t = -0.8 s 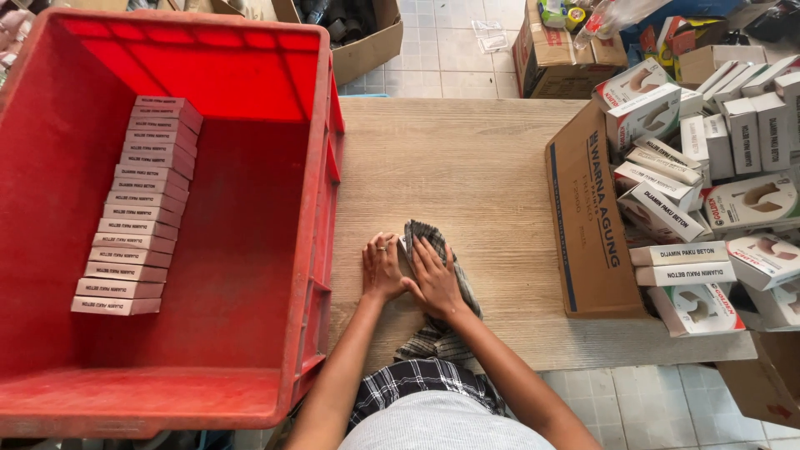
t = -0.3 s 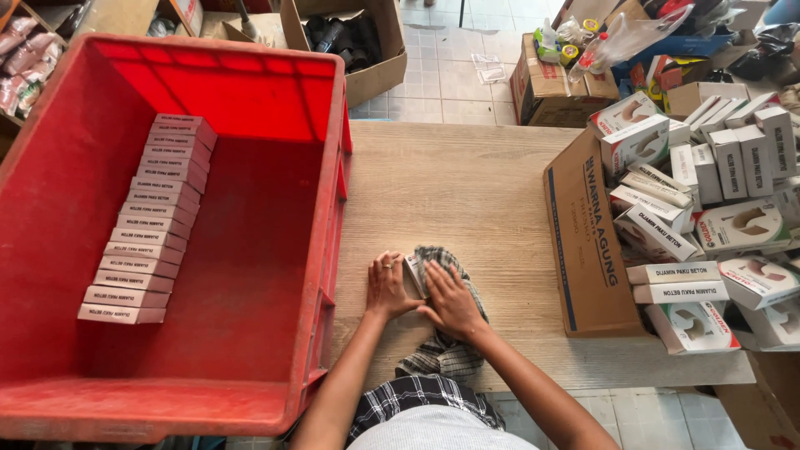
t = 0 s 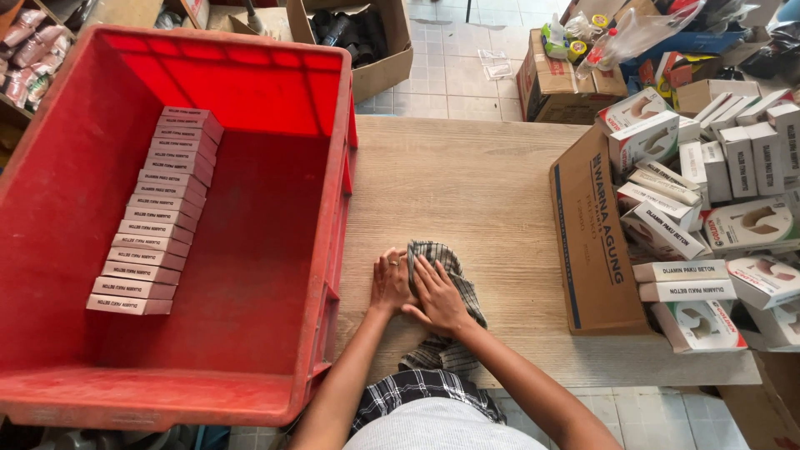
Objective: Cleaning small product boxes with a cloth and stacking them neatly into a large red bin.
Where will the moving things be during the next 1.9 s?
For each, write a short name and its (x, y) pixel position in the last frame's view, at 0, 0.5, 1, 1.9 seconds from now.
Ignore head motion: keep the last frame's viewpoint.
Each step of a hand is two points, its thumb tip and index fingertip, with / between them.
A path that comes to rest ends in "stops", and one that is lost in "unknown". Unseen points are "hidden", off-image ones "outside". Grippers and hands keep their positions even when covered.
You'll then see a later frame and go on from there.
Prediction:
plaid cleaning cloth: (446, 297) (446, 305) (453, 309) (474, 305)
small white product box: (406, 266) (416, 274) (428, 270) (438, 277)
left hand: (420, 295)/(408, 258) (424, 303)/(411, 257) (429, 305)/(410, 257) (442, 254)/(421, 254)
right hand: (402, 310)/(410, 269) (408, 265)/(419, 252) (442, 271)/(443, 252) (458, 269)/(461, 271)

